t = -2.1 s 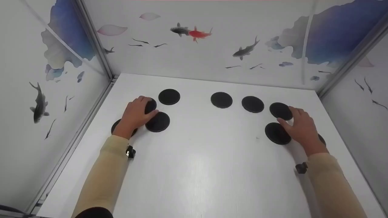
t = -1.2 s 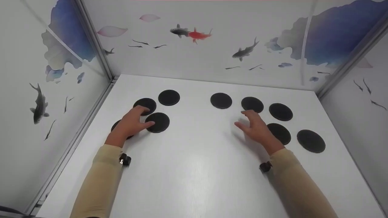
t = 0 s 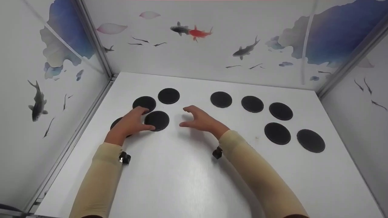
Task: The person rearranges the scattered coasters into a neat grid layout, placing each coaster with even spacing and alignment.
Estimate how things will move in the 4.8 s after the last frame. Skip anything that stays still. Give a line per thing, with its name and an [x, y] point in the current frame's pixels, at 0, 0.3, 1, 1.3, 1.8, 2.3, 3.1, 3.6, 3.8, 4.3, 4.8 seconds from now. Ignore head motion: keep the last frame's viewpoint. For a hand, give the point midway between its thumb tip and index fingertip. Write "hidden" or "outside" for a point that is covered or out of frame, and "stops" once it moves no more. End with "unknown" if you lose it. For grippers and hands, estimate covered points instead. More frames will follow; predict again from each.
black round coaster: [157, 121] [157, 121] [157, 121] [157, 120] [157, 121] [157, 120] [160, 117] [165, 114] [168, 114] [175, 112] [182, 111]
left hand: [155, 120] [155, 120] [156, 123] [156, 123] [157, 124] [158, 124] [160, 120] [166, 117] [169, 116] [176, 114] [182, 112]
right hand: [185, 117] [174, 118] [165, 121] [164, 121] [164, 121] [163, 121] [166, 119] [172, 115] [175, 115] [183, 113] [189, 112]

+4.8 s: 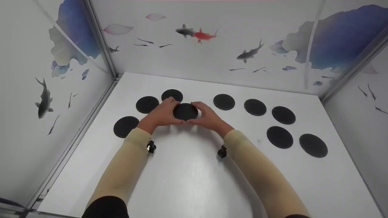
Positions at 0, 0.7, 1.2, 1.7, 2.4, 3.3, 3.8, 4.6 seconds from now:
black round coaster: [186, 112] [193, 111] [195, 110] [195, 110] [194, 115] stops
left hand: [185, 114] [192, 113] [196, 111] [195, 112] [193, 117] [194, 121] stops
right hand: [192, 113] [199, 112] [203, 111] [202, 112] [200, 117] [198, 121] stops

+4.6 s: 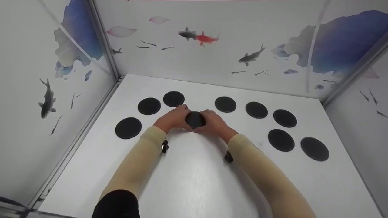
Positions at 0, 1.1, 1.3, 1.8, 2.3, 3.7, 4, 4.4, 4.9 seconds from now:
left hand: [195, 125] [199, 117] [203, 115] [216, 107] [222, 105] [228, 107] stops
right hand: [199, 125] [208, 115] [211, 114] [226, 108] [233, 107] [230, 107] [230, 108] [232, 108] [235, 107]

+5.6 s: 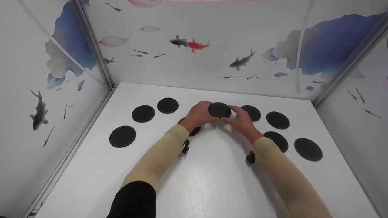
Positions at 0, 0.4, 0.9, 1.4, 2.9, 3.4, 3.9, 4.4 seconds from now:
black round coaster: [219, 110] [218, 113] [216, 115] [215, 119] [213, 124] stops
left hand: [218, 112] [216, 115] [215, 118] [213, 122] [210, 127] [211, 129] stops
right hand: [228, 113] [225, 115] [224, 118] [223, 122] [220, 127] [220, 128] stops

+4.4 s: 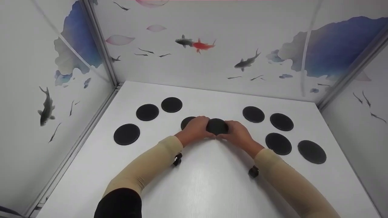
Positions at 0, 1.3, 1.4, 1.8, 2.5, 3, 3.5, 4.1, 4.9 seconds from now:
left hand: [215, 131] [215, 131] [215, 131] [214, 131] [214, 130] [218, 128] [238, 119] [244, 116] [247, 114]
right hand: [222, 131] [222, 133] [222, 133] [223, 132] [222, 132] [227, 128] [248, 120] [260, 116] [260, 116]

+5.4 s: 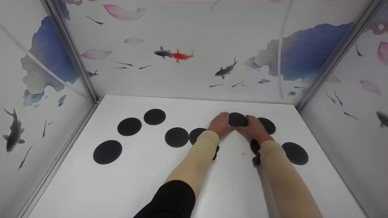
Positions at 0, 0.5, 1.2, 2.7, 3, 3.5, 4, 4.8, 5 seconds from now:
black round coaster: [238, 120] [238, 120] [237, 120] [228, 125] [228, 126] [227, 128] [226, 129] [225, 136] [225, 137]
left hand: [233, 120] [236, 121] [235, 123] [224, 126] [224, 127] [223, 128] [223, 131] [222, 139] [221, 140]
right hand: [243, 122] [242, 123] [243, 123] [235, 127] [235, 129] [234, 130] [233, 132] [232, 138] [232, 138]

